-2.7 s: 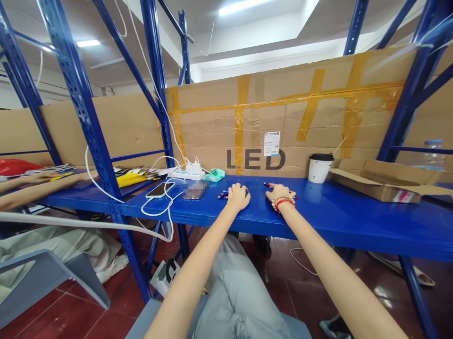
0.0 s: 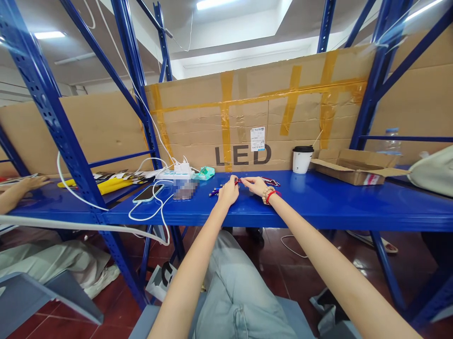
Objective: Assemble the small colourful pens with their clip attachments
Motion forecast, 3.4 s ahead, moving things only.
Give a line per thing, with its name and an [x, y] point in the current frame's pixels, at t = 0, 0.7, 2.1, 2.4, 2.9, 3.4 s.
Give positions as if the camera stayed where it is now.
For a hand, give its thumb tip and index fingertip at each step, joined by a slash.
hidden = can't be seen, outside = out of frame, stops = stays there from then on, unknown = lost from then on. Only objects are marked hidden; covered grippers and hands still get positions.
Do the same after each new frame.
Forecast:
right hand: [240, 179]/[238, 184] [239, 179]/[238, 184] [237, 187]/[235, 185] stops

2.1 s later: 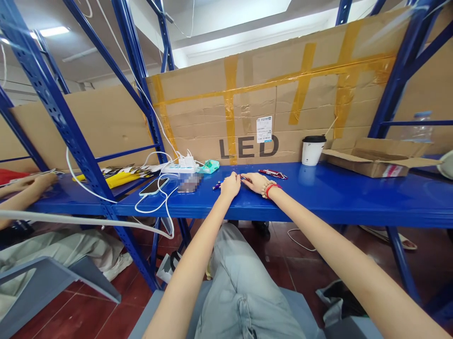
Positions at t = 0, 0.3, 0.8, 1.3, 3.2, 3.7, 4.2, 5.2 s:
right hand: [242, 180]/[239, 178] [241, 180]/[242, 183] [241, 183]/[243, 186] [240, 181]/[236, 181] [241, 182]/[240, 183] [242, 183]/[241, 185] stops

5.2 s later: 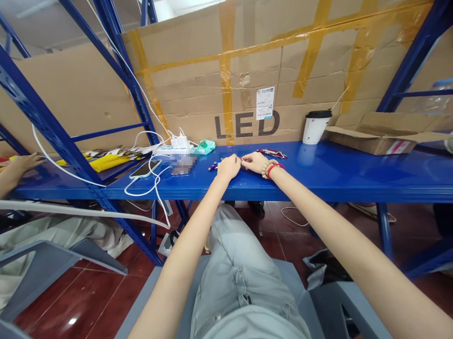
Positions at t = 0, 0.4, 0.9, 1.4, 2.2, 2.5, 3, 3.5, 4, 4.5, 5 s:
left hand: [238, 157]/[238, 163] [238, 157]/[238, 162] [238, 157]/[238, 162] [237, 157]/[238, 162] [237, 157]/[238, 162] [237, 154]/[237, 159] [235, 152]/[235, 158] [229, 149]/[230, 157] [228, 149]/[229, 158] [232, 147]/[234, 157] [233, 151]/[235, 160]
right hand: [238, 162]/[241, 167] [239, 162]/[241, 166] [239, 162]/[241, 166] [237, 160]/[242, 167] [237, 162]/[240, 166] [237, 163]/[237, 164] [237, 162]/[237, 162] [238, 159]/[233, 154] [235, 162]/[233, 159] [239, 154]/[239, 161] [235, 164]/[238, 167]

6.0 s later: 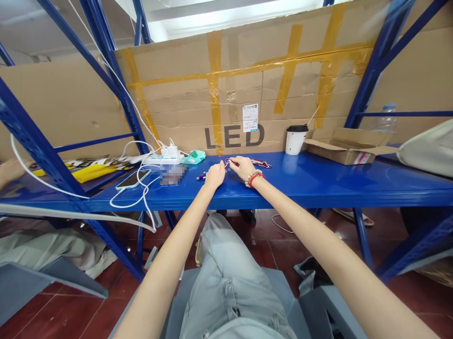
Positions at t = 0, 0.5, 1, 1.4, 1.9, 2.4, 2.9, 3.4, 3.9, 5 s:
left hand: [222, 160]/[226, 172] [221, 162]/[223, 171] [222, 161]/[225, 167] [223, 160]/[227, 168] [222, 160]/[225, 173] [217, 159]/[219, 170] [221, 165]/[217, 170] [217, 164]/[218, 165] [223, 165]/[226, 165] [218, 168]/[221, 172]
right hand: [229, 161]/[227, 164] [229, 162]/[230, 161] [228, 162]/[231, 172] [224, 161]/[226, 165] [224, 163]/[227, 170] [230, 159]/[231, 163] [230, 167]/[229, 169] [230, 171]/[227, 171] [231, 171]/[228, 171] [246, 167]/[250, 168]

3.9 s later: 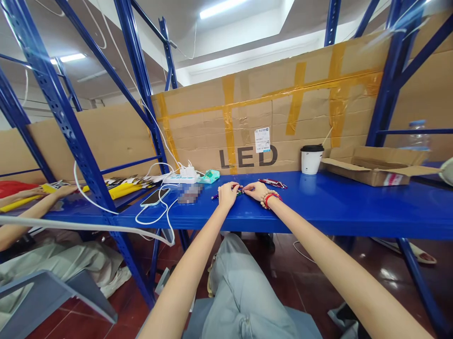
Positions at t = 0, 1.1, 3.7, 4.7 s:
small red pen: hidden [265, 182] [246, 184] [242, 184]
left hand: [238, 185]/[240, 186] [233, 188]/[235, 192] [242, 189]/[243, 175] [242, 187]/[240, 185]
right hand: [246, 191]/[242, 190] [261, 187]/[265, 188] [244, 183]/[245, 190] [246, 176]/[242, 180]

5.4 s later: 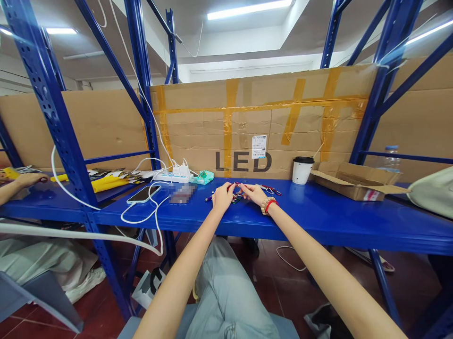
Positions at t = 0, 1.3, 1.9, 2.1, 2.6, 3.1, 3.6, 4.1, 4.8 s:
right hand: [239, 184]/[239, 193] [238, 188]/[236, 186] [240, 187]/[239, 188] [241, 186]/[240, 186] [239, 189]/[242, 186] [235, 189]/[237, 188] [237, 190]/[235, 189] stops

